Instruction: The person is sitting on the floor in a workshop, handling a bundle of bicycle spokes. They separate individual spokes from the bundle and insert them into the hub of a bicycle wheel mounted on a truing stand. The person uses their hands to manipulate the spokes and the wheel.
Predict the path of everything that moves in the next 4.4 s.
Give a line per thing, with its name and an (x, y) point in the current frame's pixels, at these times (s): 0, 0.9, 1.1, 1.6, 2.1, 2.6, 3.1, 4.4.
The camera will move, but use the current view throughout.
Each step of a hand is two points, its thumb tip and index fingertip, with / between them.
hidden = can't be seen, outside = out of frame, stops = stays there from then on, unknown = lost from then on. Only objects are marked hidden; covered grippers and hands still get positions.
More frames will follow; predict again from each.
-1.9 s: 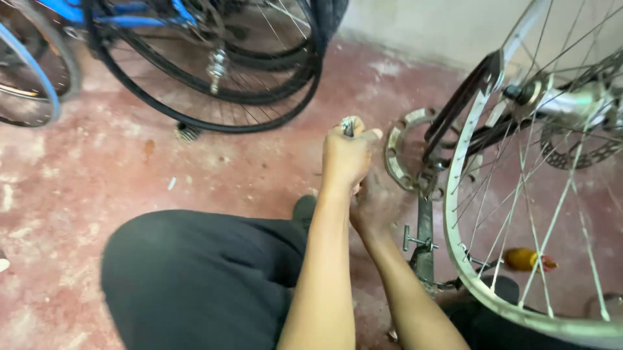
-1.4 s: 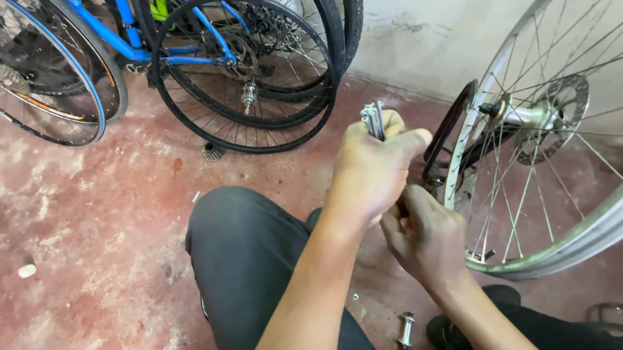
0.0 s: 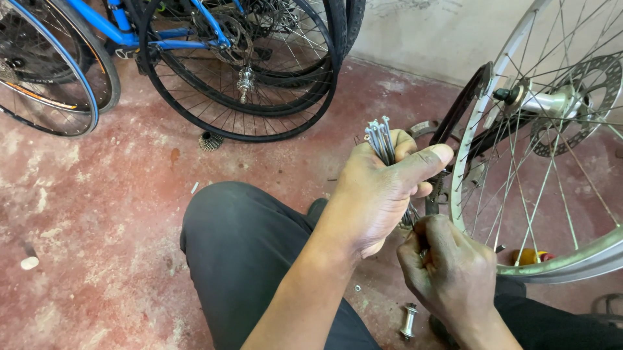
bundle of silver spokes: (393, 175) (338, 155) (338, 155) (322, 151) (316, 153) (358, 115) (344, 95) (373, 126)
single silver spoke: hidden (438, 161) (426, 174) (451, 180) (481, 186) (497, 180) (490, 175) hidden
left hand: (436, 155)/(399, 168) (292, 80)/(314, 124) (283, 81)/(312, 126) (239, 79)/(280, 121) (216, 82)/(259, 124) (369, 98)/(393, 109) (362, 85)/(394, 76) (392, 116)/(412, 133)
right hand: (413, 239)/(420, 237) (432, 229)/(432, 227) (437, 222)/(433, 208) (419, 210)/(407, 217) (431, 210)/(425, 218) (443, 212)/(434, 215) (446, 209)/(433, 214) (436, 201)/(429, 192)

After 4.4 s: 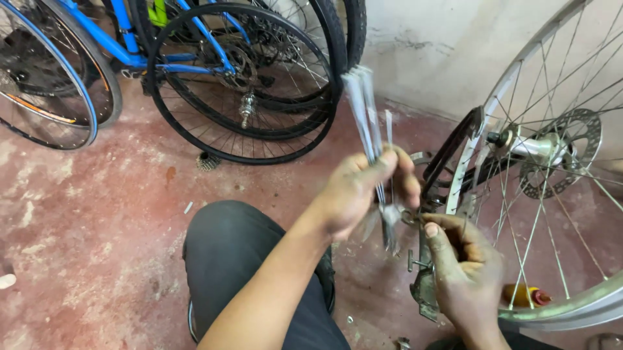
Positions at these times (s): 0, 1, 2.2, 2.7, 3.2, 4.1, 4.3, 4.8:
bundle of silver spokes: (375, 160) (416, 235) (391, 209) (404, 223) (402, 216) (361, 250) (359, 260) (352, 271)
single silver spoke: (391, 165) hidden (441, 229) (424, 161) (427, 281) (368, 184) (368, 231) (361, 228)
left hand: (393, 153)/(411, 170) (424, 207)/(429, 254) (401, 204)/(414, 215) (415, 224)/(414, 244) (420, 223)/(402, 241) (349, 235)/(356, 237) (351, 246)/(352, 249) (351, 251)/(356, 247)
right hand: (431, 232)/(425, 223) (441, 214)/(431, 209) (501, 204)/(501, 204) (426, 208)/(425, 206) (453, 199)/(455, 212) (377, 214)/(384, 218) (378, 227)/(383, 230) (371, 246)/(372, 249)

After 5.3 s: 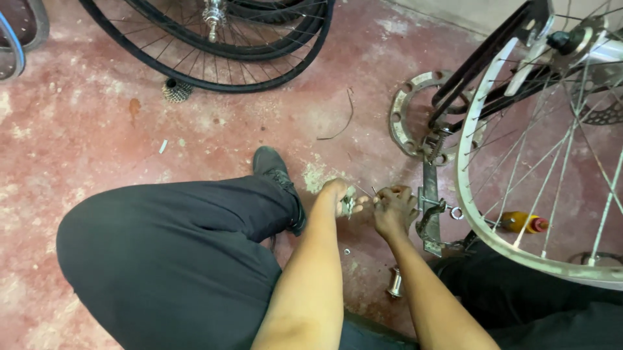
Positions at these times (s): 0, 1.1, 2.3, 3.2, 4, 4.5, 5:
bundle of silver spokes: (349, 202) (350, 213) (339, 176) (328, 142) (339, 152) (338, 161) (341, 163)
single silver spoke: (364, 191) (356, 175) hidden hidden hidden hidden hidden
left hand: (349, 185)/(360, 195) (347, 197)/(354, 200) (337, 161)/(345, 162) (339, 150)/(328, 152) (347, 161)/(355, 154) (345, 152)/(340, 156) (359, 155)/(351, 165)
right hand: (375, 200)/(379, 200) (358, 203)/(354, 198) (350, 211)/(361, 209) (357, 189)/(361, 177) (367, 178)/(363, 175) (357, 180)/(357, 177) (360, 186)/(357, 185)

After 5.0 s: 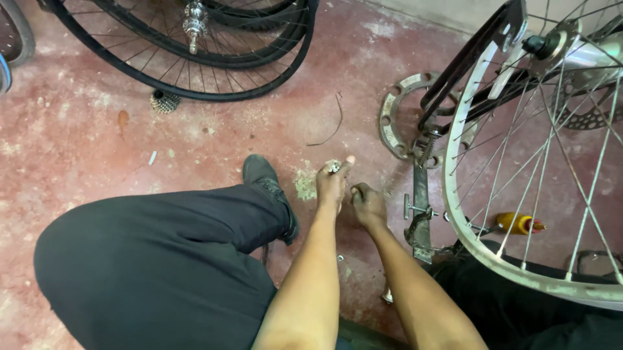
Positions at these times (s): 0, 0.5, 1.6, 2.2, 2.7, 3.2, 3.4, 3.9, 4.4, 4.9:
bundle of silver spokes: (335, 170) (349, 174) (344, 181) (344, 183) (343, 136) (402, 149) (424, 176) (440, 206) (440, 220) (434, 223)
left hand: (352, 161)/(345, 172) (372, 176)/(360, 170) (362, 177)/(353, 181) (357, 171)/(350, 189) (355, 149)/(344, 144) (437, 108)/(417, 162) (498, 152)/(449, 196) (517, 213)/(492, 218) (480, 207)/(485, 217) (457, 186)/(476, 203)
right hand: (355, 193)/(352, 191) (352, 192)/(349, 191) (350, 196)/(346, 193) (351, 190)/(347, 190) (336, 180)/(339, 178) (383, 221)/(397, 223) (417, 257)/(414, 252) (435, 284)/(425, 267) (431, 277)/(427, 278) (429, 278)/(423, 274)

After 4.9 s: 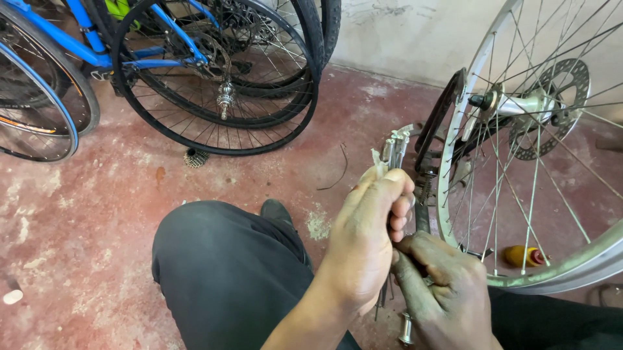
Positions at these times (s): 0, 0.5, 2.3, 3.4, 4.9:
bundle of silver spokes: (389, 214) (388, 217) (351, 230) (357, 228) (363, 221)
single silver spoke: hidden hidden (539, 203) (499, 255) (486, 216)
left hand: (394, 181)/(410, 193) (400, 185)/(408, 200) (397, 238)/(387, 243) (397, 251)/(405, 245) (395, 210)/(407, 211)
right hand: (395, 262)/(391, 259) (409, 255)/(404, 248) outside (587, 302)/(602, 259) (604, 242)/(597, 223)

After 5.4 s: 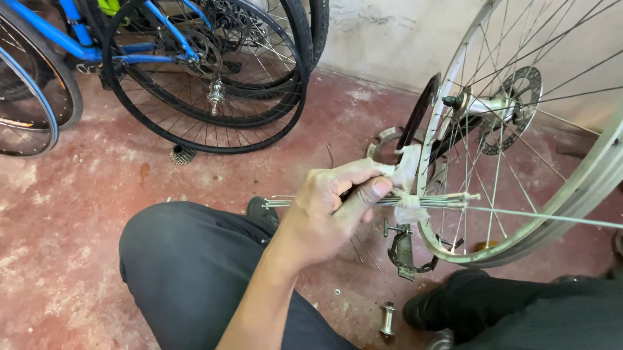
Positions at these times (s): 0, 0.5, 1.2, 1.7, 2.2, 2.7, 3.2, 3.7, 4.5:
bundle of silver spokes: (370, 201) (375, 206) (349, 204) (324, 158) (340, 124) (353, 113) (358, 117) (314, 109) (309, 128)
single silver spoke: (480, 213) (490, 217) (457, 222) (389, 215) (389, 205) (385, 209) (382, 214) (376, 196) (384, 202)
left hand: (385, 190)/(397, 187) (393, 207)/(413, 186) (377, 206)/(389, 205) (363, 166)/(358, 170) (387, 140)/(380, 143) (403, 153)/(389, 154) (409, 165)/(388, 164) (369, 129)/(358, 142) (380, 144)/(373, 146)

